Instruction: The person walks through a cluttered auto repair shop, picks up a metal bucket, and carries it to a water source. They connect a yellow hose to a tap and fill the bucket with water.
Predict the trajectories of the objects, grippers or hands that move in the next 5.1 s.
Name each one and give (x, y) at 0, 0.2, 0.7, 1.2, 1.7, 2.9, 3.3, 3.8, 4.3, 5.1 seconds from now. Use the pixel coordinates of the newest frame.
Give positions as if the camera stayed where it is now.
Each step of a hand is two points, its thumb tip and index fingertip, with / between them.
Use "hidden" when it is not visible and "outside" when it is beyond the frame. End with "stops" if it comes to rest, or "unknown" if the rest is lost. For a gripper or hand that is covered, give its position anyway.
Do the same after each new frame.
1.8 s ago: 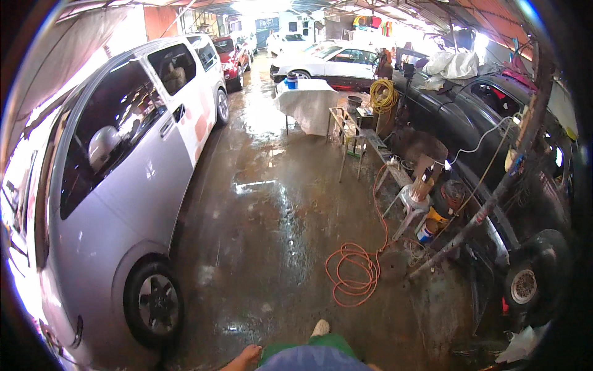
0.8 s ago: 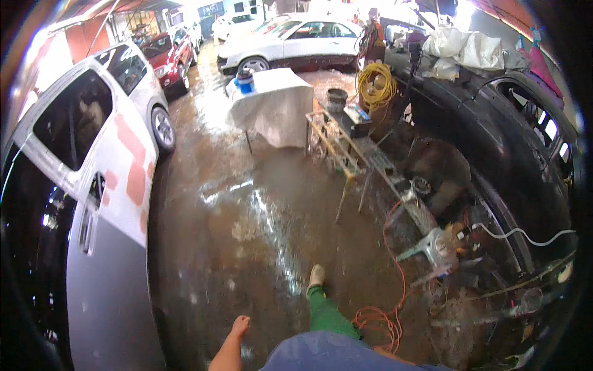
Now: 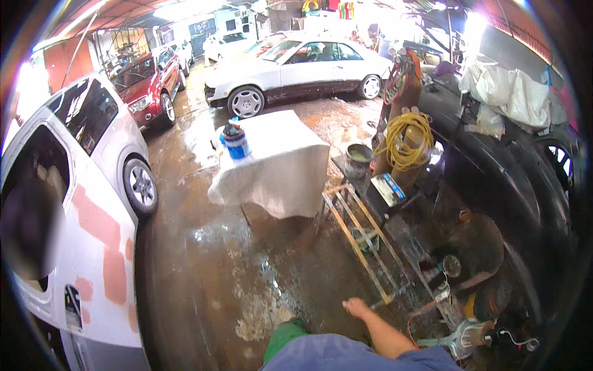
paint-stained bucket with yellow handle: (359, 160) (359, 160) (359, 160) (359, 161) (360, 162) (342, 188) (342, 179) (343, 190) stops
light green rag: (359, 157) (359, 157) (359, 157) (359, 157) (359, 157) (359, 157) (359, 157) (343, 209) (358, 194) (354, 204)
left hand: (270, 364)/(270, 367) (254, 326)/(251, 326) (282, 203)/(277, 202) (295, 158)/(290, 156) (294, 158)/(289, 158) (294, 159)/(289, 159) (303, 165)/(302, 164) (294, 193)/(294, 195) (337, 173)/(337, 177) (345, 191)/(334, 196)
right hand: (342, 305)/(348, 309) (359, 326)/(362, 328) (351, 231)/(349, 237) (362, 165)/(361, 175) (361, 170)/(360, 172) (347, 195)/(351, 198) (348, 189)/(358, 184) (338, 197)/(341, 201) (358, 162)/(357, 168) (350, 181)/(350, 178)

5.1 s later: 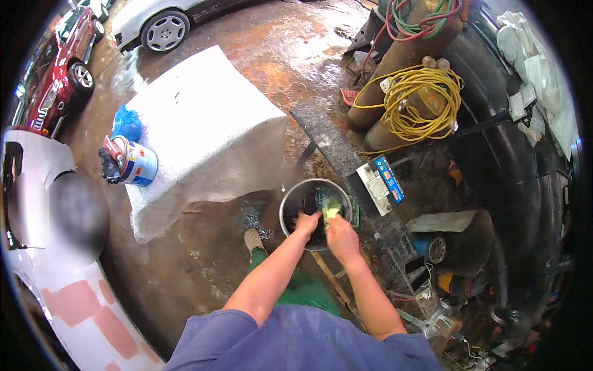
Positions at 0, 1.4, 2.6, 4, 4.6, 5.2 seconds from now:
paint-stained bucket with yellow handle: (316, 211) (312, 212) (236, 265) (136, 245) (115, 206) (112, 152)
light green rag: (331, 211) (323, 200) (323, 200) hidden hidden hidden
left hand: (319, 212)/(301, 212) (296, 228)/(282, 217) (218, 361)/(220, 362) (79, 228)/(80, 228) (74, 161)/(75, 163) (96, 98)/(96, 100)
right hand: (331, 229)/(330, 219) (317, 200)/(325, 185) (239, 228)/(247, 239) (132, 256)/(137, 260) (105, 212)/(109, 215) (101, 160)/(103, 161)

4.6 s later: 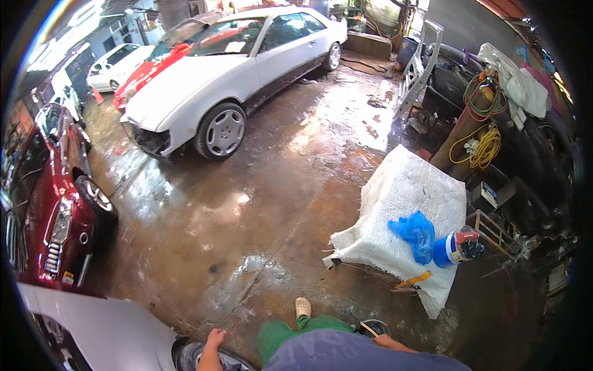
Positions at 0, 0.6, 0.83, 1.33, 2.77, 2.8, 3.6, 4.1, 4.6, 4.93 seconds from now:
paint-stained bucket with yellow handle: (373, 330) (329, 284) (314, 267) (324, 210) (349, 77) (350, 76) (351, 75) (339, 73) (358, 73) (377, 77)
left hand: (226, 332)/(223, 334) (203, 230)/(201, 232) (225, 192)/(223, 195) (245, 155)/(243, 159) (349, 69)/(351, 71) (351, 68)/(354, 70) (356, 74)/(354, 82) (345, 77)/(342, 82) (360, 78)/(358, 79) (379, 83)/(377, 85)
right hand: (370, 344)/(371, 344) (327, 302)/(324, 303) (306, 279)/(308, 282) (320, 209)/(320, 218) (348, 88)/(347, 90) (350, 88)/(350, 89) (351, 70)/(351, 72) (341, 68)/(340, 69) (361, 70)/(362, 70) (376, 69)/(373, 72)

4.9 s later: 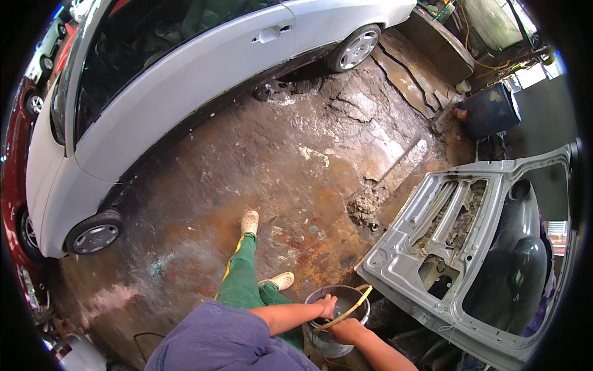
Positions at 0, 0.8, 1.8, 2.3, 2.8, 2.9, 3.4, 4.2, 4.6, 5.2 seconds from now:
paint-stained bucket with yellow handle: (336, 317) (281, 202) (377, 280) (350, 216) (342, 129) (353, 116) (446, 114) (457, 83) (433, 57) (434, 59)
left hand: (332, 318)/(335, 302) (291, 220)/(297, 214) (361, 293)/(361, 292) (346, 233)/(347, 232) (342, 181)/(342, 179) (350, 165)/(349, 162) (414, 105)/(414, 109) (443, 94)/(440, 95) (418, 62)/(416, 64) (418, 56)/(417, 57)
right hand: (333, 332)/(324, 327) (251, 202)/(257, 196) (369, 316)/(372, 301) (315, 202)/(305, 198) (340, 146)/(339, 140) (360, 156)/(358, 147) (424, 159)/(423, 156) (461, 124)/(461, 125) (436, 163)/(434, 169) (491, 96)/(491, 97)

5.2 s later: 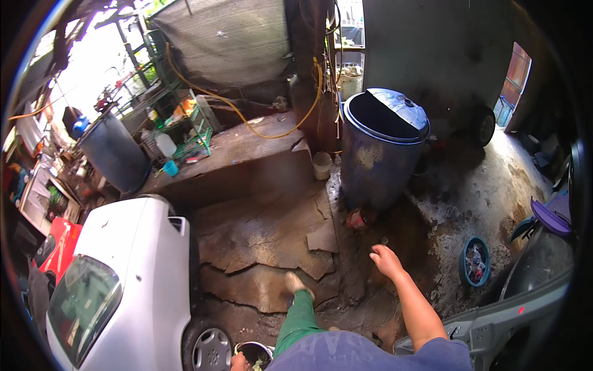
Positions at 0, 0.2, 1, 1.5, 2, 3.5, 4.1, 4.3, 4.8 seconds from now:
paint-stained bucket with yellow handle: (253, 356) (255, 319) (254, 184) (258, 172) (239, 142) (244, 112) stops
yellow water hose: (258, 134) (258, 134) (258, 134) (258, 134) (258, 134) (258, 134) (248, 122) (247, 122) (254, 112)
left hand: (241, 352)/(242, 355) (245, 321)/(245, 324) (226, 184)/(226, 188) (229, 159)/(231, 162) (222, 137)/(223, 138) (275, 116)/(275, 113) (314, 67)/(317, 68) (313, 66)/(316, 66) (317, 68)/(319, 66)
right hand: (373, 256)/(375, 249) (341, 215)/(343, 208) (348, 119)/(355, 113) (347, 123)/(354, 121) (350, 126)/(356, 120) (319, 86)/(323, 85) (319, 75)/(320, 74) (321, 64)/(322, 63) (319, 55)/(323, 58)

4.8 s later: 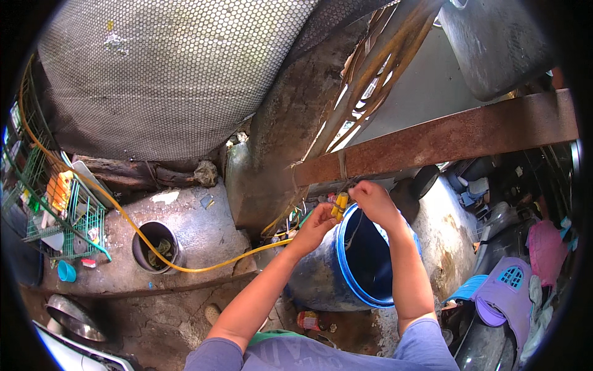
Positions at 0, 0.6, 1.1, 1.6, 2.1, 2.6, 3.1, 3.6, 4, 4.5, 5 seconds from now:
yellow water hose: (185, 270) (185, 308) (189, 295) (190, 295) (189, 294) (191, 288) (191, 296) (195, 285) (195, 298) (202, 278) (200, 299)
left hand: (336, 220)/(338, 210) (340, 228)/(341, 220) (357, 222)/(355, 220) (351, 223)/(351, 219) (333, 220)/(339, 222) (330, 226)/(332, 234) (338, 221)/(339, 226) (337, 218)/(336, 227) (334, 232)/(334, 224) (337, 225)/(342, 217) (351, 218)/(357, 215)
right hand: (352, 191)/(354, 198) (331, 224)/(331, 221) (360, 231)/(362, 230) (358, 238)/(360, 235) (334, 253)/(340, 258) (342, 218)/(340, 210) (344, 221)/(348, 210) (347, 222)/(348, 205) (346, 218)/(348, 203) (342, 222)/(346, 203) (349, 223)/(351, 203)

